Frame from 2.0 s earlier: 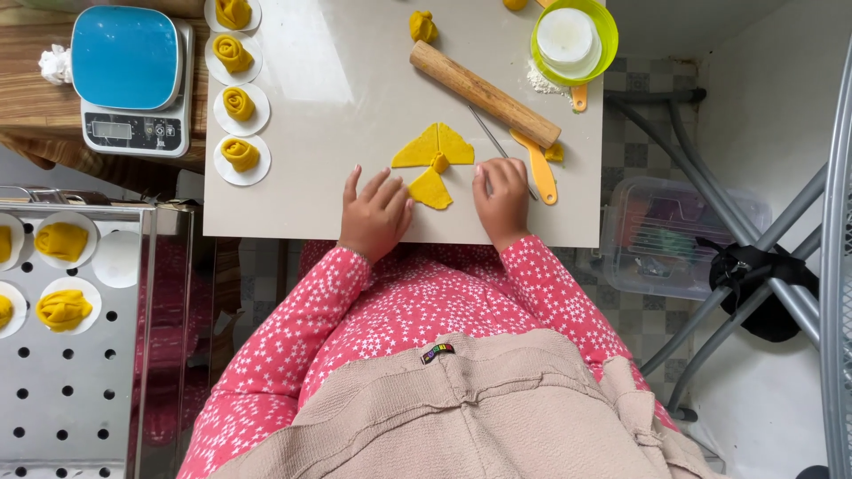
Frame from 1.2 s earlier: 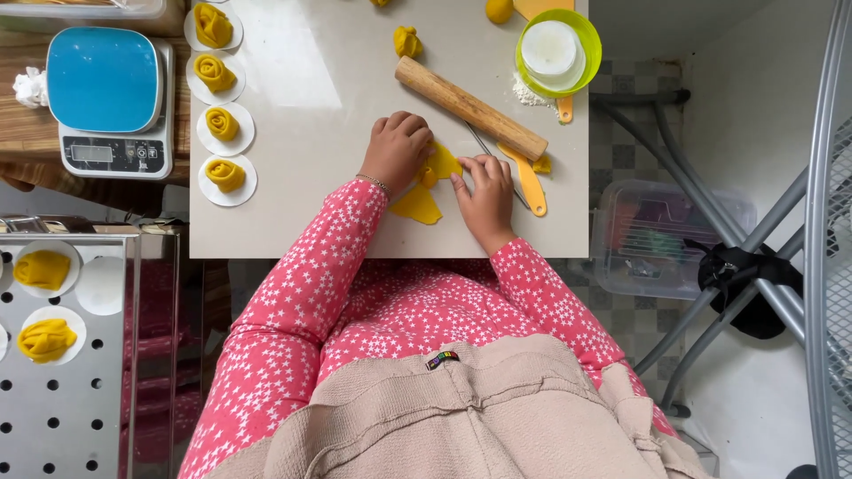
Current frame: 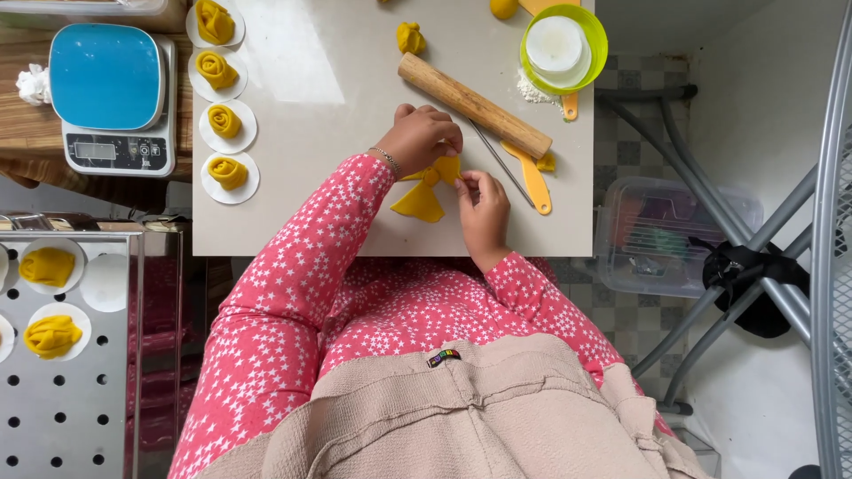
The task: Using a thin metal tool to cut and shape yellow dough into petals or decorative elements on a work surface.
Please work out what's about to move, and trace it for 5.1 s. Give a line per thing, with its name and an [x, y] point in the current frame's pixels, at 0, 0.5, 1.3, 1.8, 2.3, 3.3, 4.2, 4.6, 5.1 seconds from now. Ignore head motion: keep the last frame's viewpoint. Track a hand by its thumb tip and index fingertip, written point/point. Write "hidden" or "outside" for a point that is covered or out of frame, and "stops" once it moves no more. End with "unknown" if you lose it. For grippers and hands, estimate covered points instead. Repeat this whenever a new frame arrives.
thin metal rod: [502, 164] [502, 164] [502, 164] [486, 171] [442, 200] [445, 196] [447, 196] [449, 196] [451, 203]
left hand: [455, 153]/[453, 150] [459, 147]/[461, 142] [398, 165]/[404, 150] [412, 215]/[406, 182] [426, 216]/[424, 185] [442, 238]/[456, 215] [445, 241]/[456, 216] [407, 180]/[414, 160] [423, 169]/[443, 153]
right hand: [458, 180]/[464, 179] [466, 180]/[476, 173] [487, 180]/[484, 169] [498, 182]/[498, 182] [449, 207]/[450, 198] [448, 180]/[429, 167] [446, 183]/[435, 164] [446, 184]/[435, 164] [448, 191]/[442, 181]

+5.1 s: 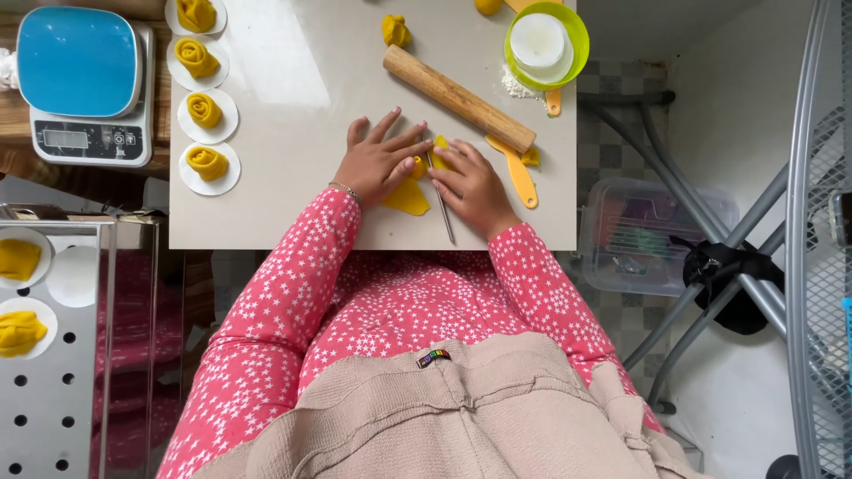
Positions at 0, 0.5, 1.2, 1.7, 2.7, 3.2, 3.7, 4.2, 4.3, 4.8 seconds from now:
thin metal rod: [438, 190] [440, 186] [444, 182] [447, 180] [455, 182] [455, 180] [458, 180] [463, 178] stops
left hand: [410, 158]/[430, 144] [408, 154]/[432, 142] [417, 146]/[439, 139] [420, 152]/[436, 146] [419, 149]/[438, 136] [420, 147]/[442, 135] [427, 144]/[446, 135] stops
right hand: [435, 182]/[429, 171] [444, 225]/[437, 205] [456, 216]/[451, 205] [461, 213]/[457, 211] [464, 207]/[462, 200] [465, 203]/[465, 203] [467, 204]/[466, 200] [471, 198]/[472, 203] [472, 199]/[473, 206] [472, 202]/[468, 188]

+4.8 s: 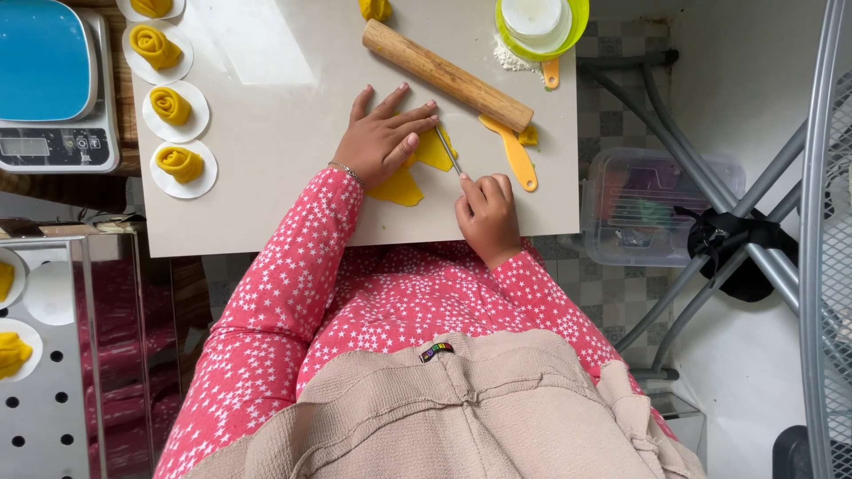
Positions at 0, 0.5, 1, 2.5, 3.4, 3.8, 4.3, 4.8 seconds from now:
thin metal rod: [458, 168] [457, 166] [457, 166] [457, 158] [407, 139] [400, 141] [400, 137] [396, 132]
left hand: [416, 136]/[436, 117] [413, 132]/[436, 116] [415, 134]/[438, 116] [347, 158]/[347, 128] [374, 194]/[374, 168] [371, 196]/[372, 172] [372, 191]/[367, 164] [376, 189]/[364, 160]
right hand: [466, 190]/[461, 176] [467, 190]/[461, 174] [464, 187]/[462, 174] [483, 175]/[476, 172] [422, 120]/[417, 130] [417, 126]/[409, 132] [414, 128]/[406, 126] [419, 125]/[401, 118]

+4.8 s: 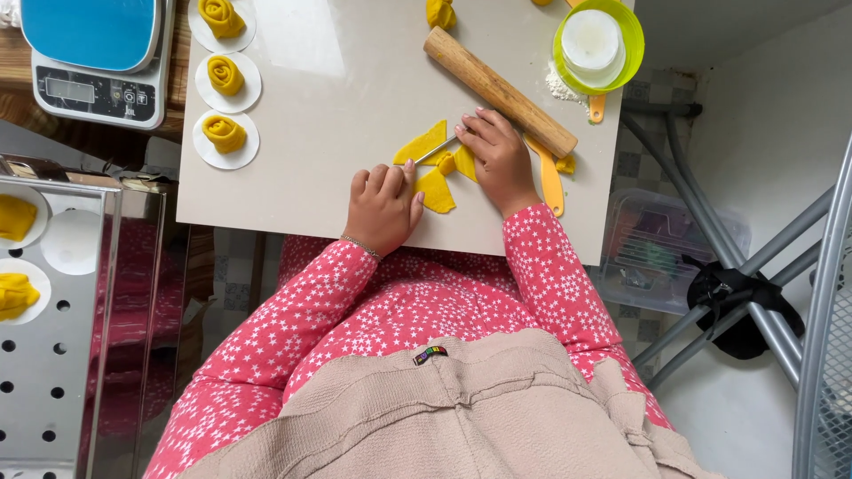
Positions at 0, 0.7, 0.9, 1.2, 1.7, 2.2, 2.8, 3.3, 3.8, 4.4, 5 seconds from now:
thin metal rod: [449, 141] [446, 138] [447, 137] [446, 138] [445, 138] [446, 135] [446, 135] [445, 132] [446, 128] [440, 123] [439, 122]
left hand: [420, 193]/[413, 163] [423, 197]/[416, 161] [426, 197]/[416, 162] [426, 198]/[415, 165] [437, 209]/[412, 172] [448, 206]/[410, 166] [449, 198]/[408, 161] [452, 196]/[407, 159] [455, 195]/[404, 156] [455, 192]/[397, 149] [452, 185]/[393, 144]
right hand: [470, 138]/[455, 128] [476, 136]/[452, 122] [475, 137]/[452, 121] [476, 142]/[451, 130] [472, 140]/[451, 129] [457, 148]/[445, 117] [468, 141]/[451, 126] [460, 142]/[443, 118] [456, 136]/[441, 110] [448, 126]/[435, 99] [444, 119]/[431, 92]

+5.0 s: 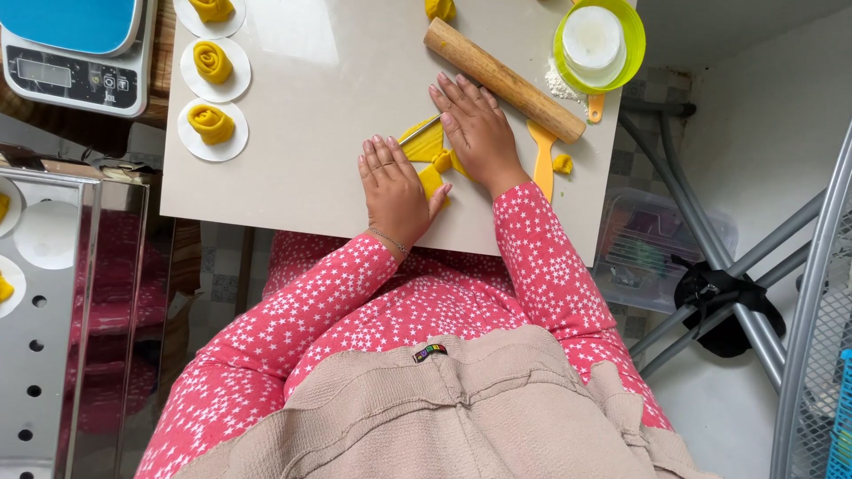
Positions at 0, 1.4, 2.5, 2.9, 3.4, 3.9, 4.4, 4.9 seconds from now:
thin metal rod: [438, 118] [441, 131] [423, 108] [421, 108] [416, 108] [451, 142] [449, 144] [451, 133]
left hand: [450, 183]/[390, 139] [441, 190]/[434, 157] [445, 176]/[399, 128] [438, 166]/[390, 123] [428, 162]/[381, 117] [438, 179]/[424, 142] [447, 184]/[428, 143] [455, 174]/[422, 119]
right hand: [444, 115]/[431, 87] [454, 112]/[452, 117] [433, 121]/[415, 96] [429, 115]/[412, 96] [428, 96]/[422, 100] [461, 136]/[460, 140] [466, 144]/[455, 143] [468, 139]/[457, 124]

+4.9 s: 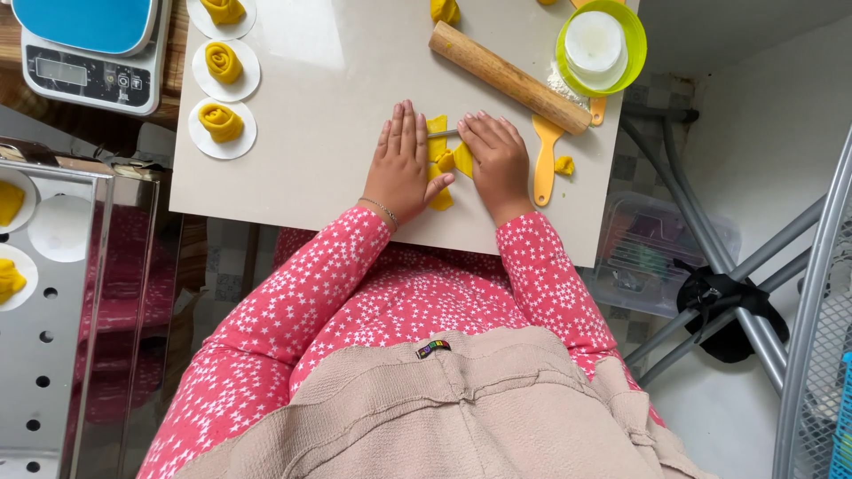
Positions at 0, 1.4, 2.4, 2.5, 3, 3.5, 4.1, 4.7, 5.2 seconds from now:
thin metal rod: [451, 133] [461, 118] [452, 181] stops
left hand: [455, 173]/[422, 119] [413, 164]/[391, 124] [420, 154]/[379, 105] [421, 157]/[381, 105] [428, 158]/[387, 106] [428, 162]/[390, 107] stops
right hand: [468, 139]/[457, 124] [490, 128]/[492, 132] [483, 193]/[474, 184] [487, 191]/[476, 182] [479, 192]/[468, 177] [480, 194]/[469, 180] [475, 196]/[467, 189] [473, 195]/[466, 184] [473, 195]/[463, 184]

